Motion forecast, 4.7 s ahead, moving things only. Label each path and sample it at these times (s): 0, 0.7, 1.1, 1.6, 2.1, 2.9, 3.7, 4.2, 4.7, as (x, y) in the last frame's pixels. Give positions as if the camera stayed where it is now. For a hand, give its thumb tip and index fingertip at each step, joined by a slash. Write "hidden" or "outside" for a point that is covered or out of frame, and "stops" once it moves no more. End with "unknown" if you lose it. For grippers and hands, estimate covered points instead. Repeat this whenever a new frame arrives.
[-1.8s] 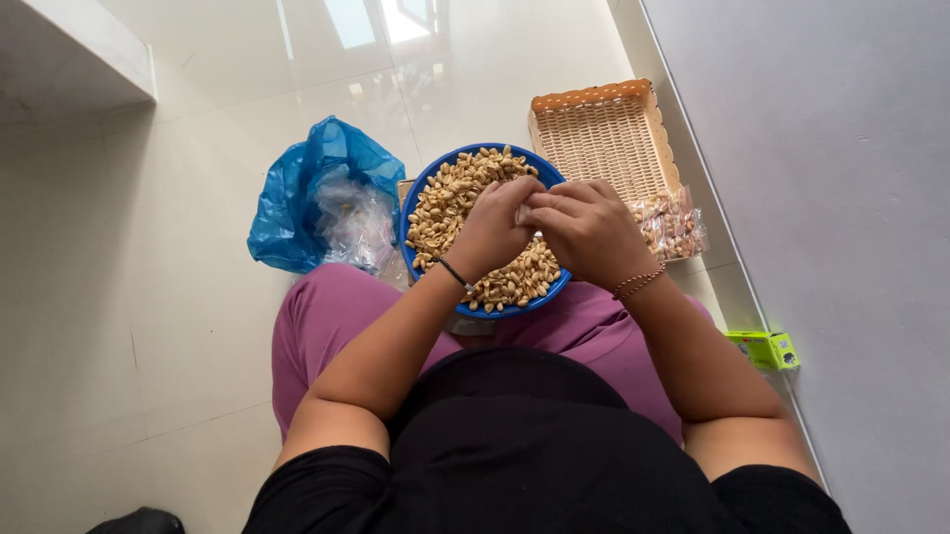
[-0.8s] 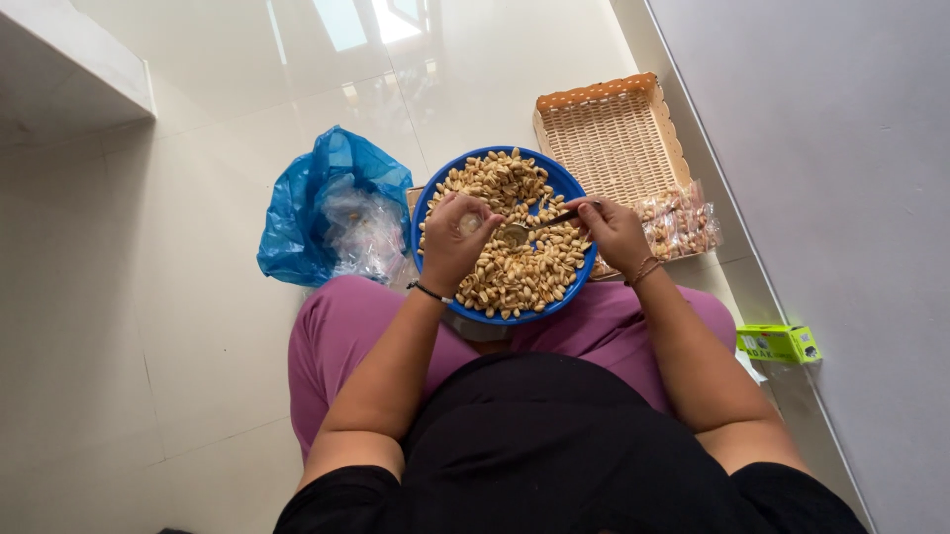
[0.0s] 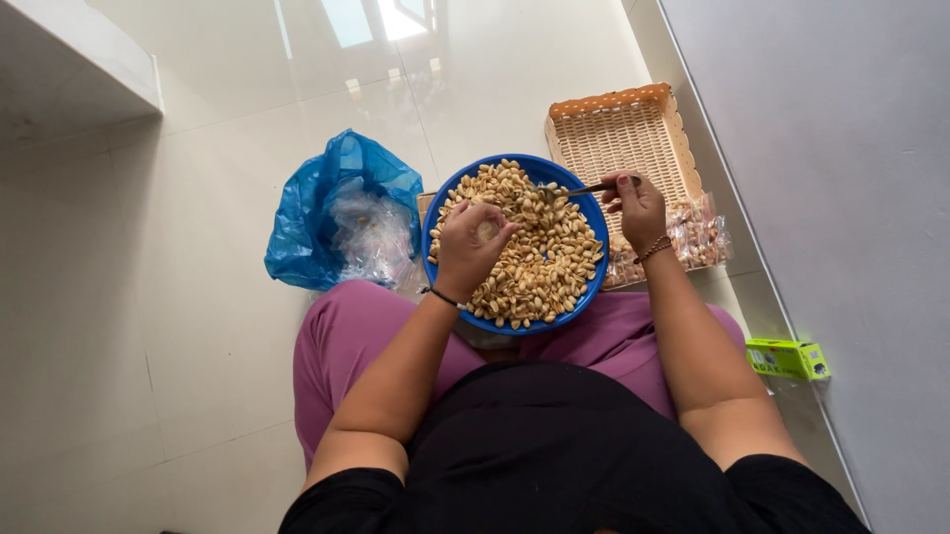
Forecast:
metal spoon: (582, 190) (629, 180) (621, 178) (600, 189) (599, 194) (585, 217) (637, 205) (600, 219) (610, 220)
small clear zip bag: (488, 228) (508, 214) (527, 212) (541, 217) (541, 216) (539, 221) (525, 218) stops
left hand: (518, 221)/(503, 227) (534, 208)/(516, 210) (542, 212)/(531, 202) (555, 226)/(544, 207) (557, 221)/(547, 212) (570, 226)/(557, 213) (557, 221)/(536, 211) (560, 227)/(536, 211) (553, 217)/(527, 208)
right hand: (625, 174)/(604, 179) (703, 148)/(677, 157) (689, 134)/(661, 151) (626, 153)/(617, 169) (633, 161)/(617, 172) (614, 216)/(602, 203) (682, 183)/(663, 191) (642, 197)/(624, 205) (666, 198)/(645, 203)

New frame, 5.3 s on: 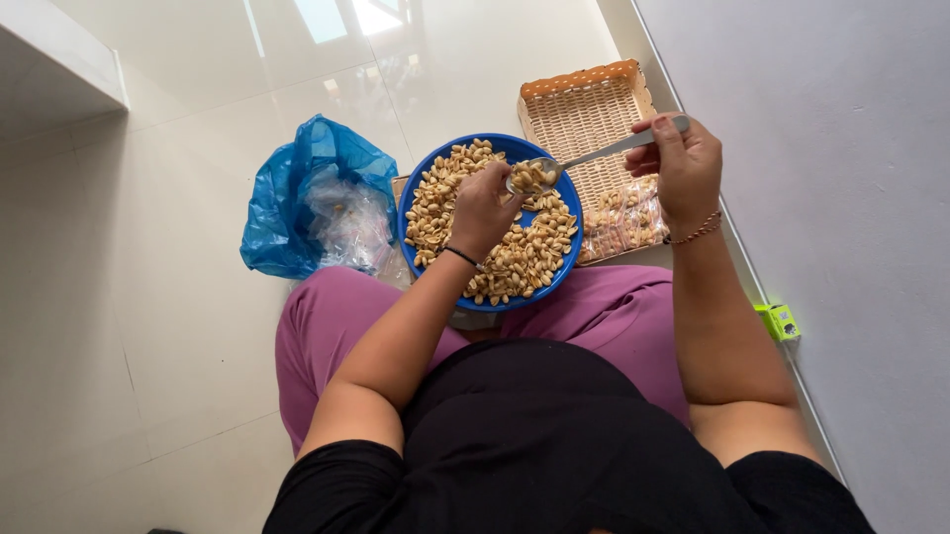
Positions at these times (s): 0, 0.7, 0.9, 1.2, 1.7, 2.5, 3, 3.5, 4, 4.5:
metal spoon: (597, 154) (569, 167) (559, 176) (554, 180) (586, 189) (602, 169) (593, 171) (603, 166) (546, 232) (558, 236)
small clear zip bag: (508, 190) (514, 191) (512, 192) (510, 194) (498, 194) (499, 191) (511, 192) (501, 190) (495, 187) (514, 208)
left hand: (530, 191)/(509, 181) (541, 197)/(520, 183) (539, 195)/(519, 182) (539, 198)/(519, 180) (526, 197)/(508, 177) (513, 198)/(502, 173) (517, 200)/(513, 174) (516, 200)/(507, 171) (507, 206)/(518, 138) (504, 179)/(555, 135)
right hand: (667, 118)/(643, 130) (601, 146)/(589, 152) (588, 158)/(577, 159) (587, 169)/(573, 166) (625, 161)/(611, 172) (668, 142)/(645, 150) (653, 143)/(628, 153) (668, 145)/(645, 152) (583, 243)/(578, 235) (524, 209)/(519, 192)

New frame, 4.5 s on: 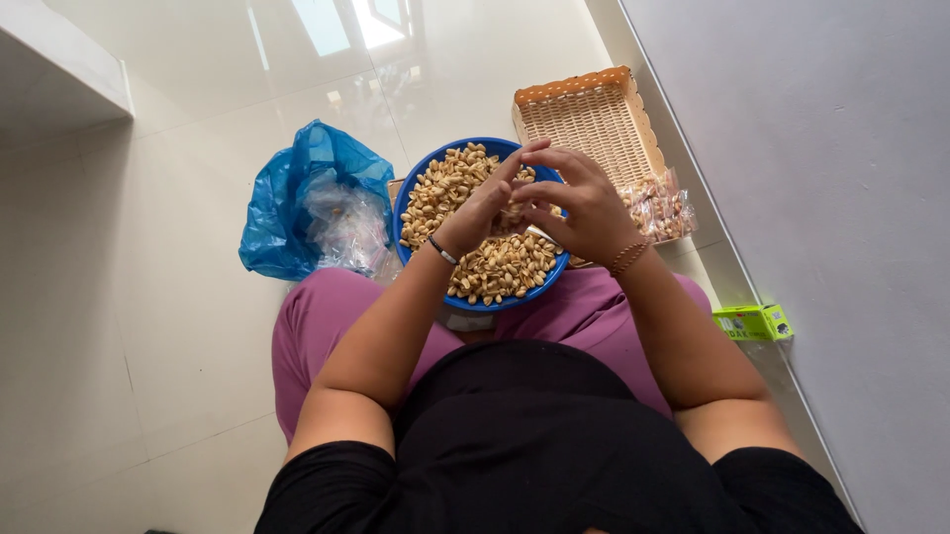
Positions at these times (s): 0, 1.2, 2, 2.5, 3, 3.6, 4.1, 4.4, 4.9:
small clear zip bag: (509, 211) (523, 199) (542, 197) (543, 205) (535, 206) (528, 211) (520, 226) (521, 229) (520, 239)
left hand: (499, 182)/(549, 139) (535, 199)/(536, 190) (539, 206)/(536, 191) (538, 211)/(539, 192) (538, 212)/(536, 199) (527, 206)/(530, 201) (521, 216)/(526, 220) (517, 219)/(522, 222) (515, 226)/(528, 191)
right hand: (519, 211)/(514, 194) (535, 204)/(540, 197) (563, 194)/(570, 182) (561, 210)/(561, 173) (548, 204)/(550, 182) (536, 217)/(537, 206) (523, 224)/(529, 229) (530, 209)/(528, 228) (526, 230)/(525, 224)

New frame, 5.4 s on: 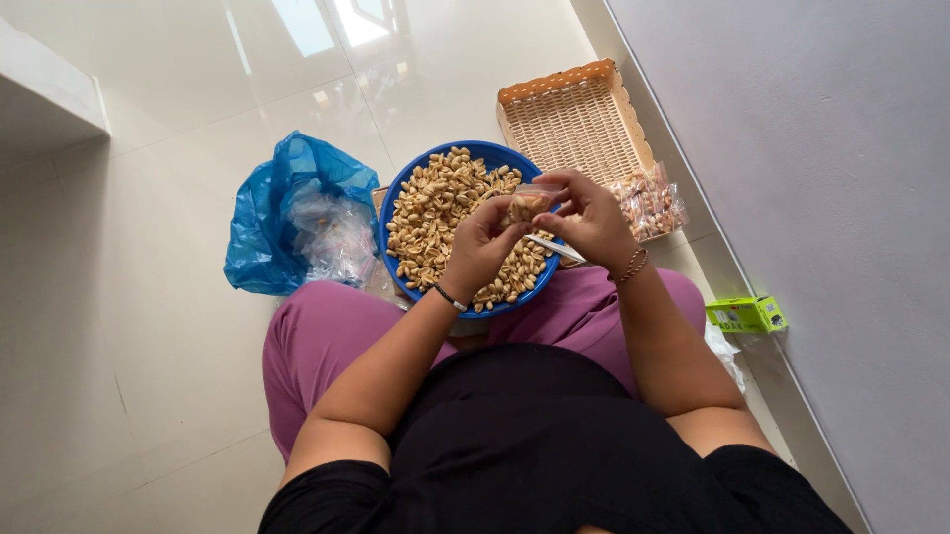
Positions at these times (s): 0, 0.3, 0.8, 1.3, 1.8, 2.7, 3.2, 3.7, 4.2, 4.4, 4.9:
small clear zip bag: (531, 203) (528, 201) (528, 202) (505, 192) (510, 195) (519, 222) (620, 164) (600, 190) (596, 193) (599, 199) (581, 212)
left hand: (528, 228)/(524, 202) (529, 230)/(525, 209) (523, 229)/(515, 208) (506, 204)/(510, 195) (515, 201)/(516, 203) (519, 227)/(532, 202) (489, 207)/(488, 187) (475, 210)/(473, 193) (471, 205)/(467, 189) (479, 202)/(476, 186) (464, 210)/(450, 184)
right hand: (535, 222)/(539, 180) (531, 220)/(538, 208) (520, 222)/(530, 209) (508, 231)/(517, 211) (515, 224)/(518, 213) (521, 230)/(518, 215) (635, 157)/(641, 162) (610, 183)/(616, 176) (601, 183)/(608, 181) (607, 188)/(613, 181) (599, 189)/(604, 184)

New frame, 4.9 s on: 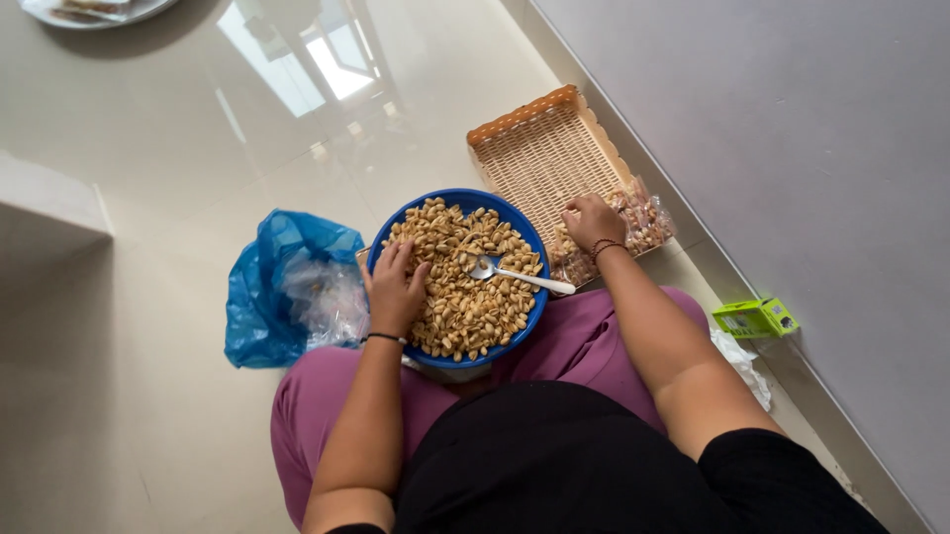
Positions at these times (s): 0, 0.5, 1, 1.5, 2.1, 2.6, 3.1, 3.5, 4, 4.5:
small clear zip bag: hidden hidden hidden hidden hidden (327, 292) (279, 296) (270, 293) (188, 257) (225, 252)
left hand: (429, 262)/(413, 238) (428, 266)/(415, 239) (327, 262)/(314, 242) (343, 312)/(340, 303) (343, 295)/(338, 304) (314, 298)/(318, 302) (248, 298)/(252, 298) (246, 297)/(243, 301) (156, 260)/(160, 256) (191, 262)/(192, 261)
right hand: (565, 216)/(570, 210) (560, 217)/(565, 213) (561, 219)/(565, 217) (560, 228)/(565, 225) (554, 226)/(557, 224) (554, 224)/(556, 222) (553, 223)/(555, 220) (569, 191)/(572, 185) (593, 467)/(640, 479) (567, 528)/(512, 516)

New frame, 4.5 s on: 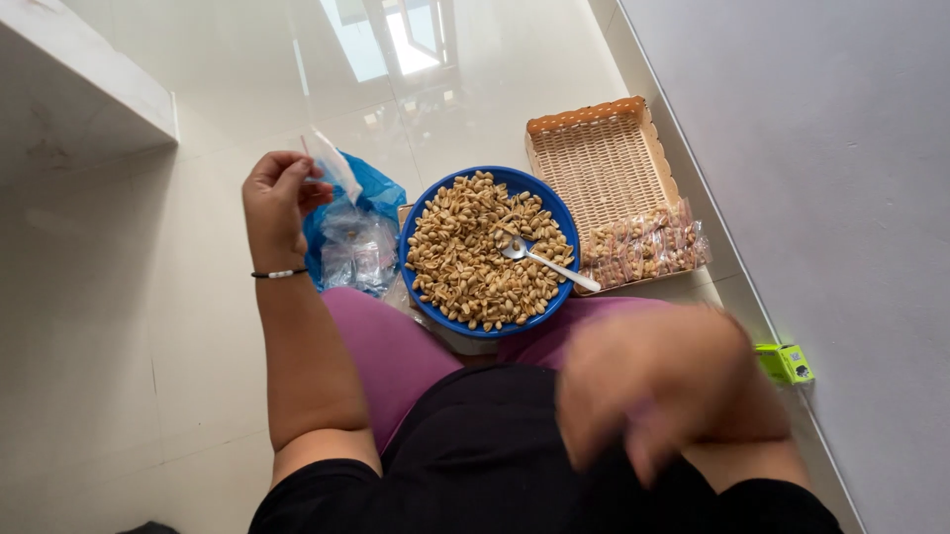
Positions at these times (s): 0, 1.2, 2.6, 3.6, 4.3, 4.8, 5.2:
small clear zip bag: (330, 162) (445, 207) (544, 223) (552, 191) (554, 212) (546, 214) (509, 216)
spare clear plastic bag: hidden (358, 176) (368, 222) stops
left hand: (298, 161)/(300, 161) (329, 200)/(330, 199) (559, 246)/(549, 223) (563, 211)/(555, 219) (570, 223)/(551, 209) (562, 223)/(548, 211) (538, 212)/(523, 207)
right hand: (647, 479)/(583, 460) (464, 213)/(464, 215) (555, 220)/(554, 233) (576, 208)/(568, 208) (574, 219)/(566, 214) (558, 227)/(546, 215) (586, 287)/(597, 254)

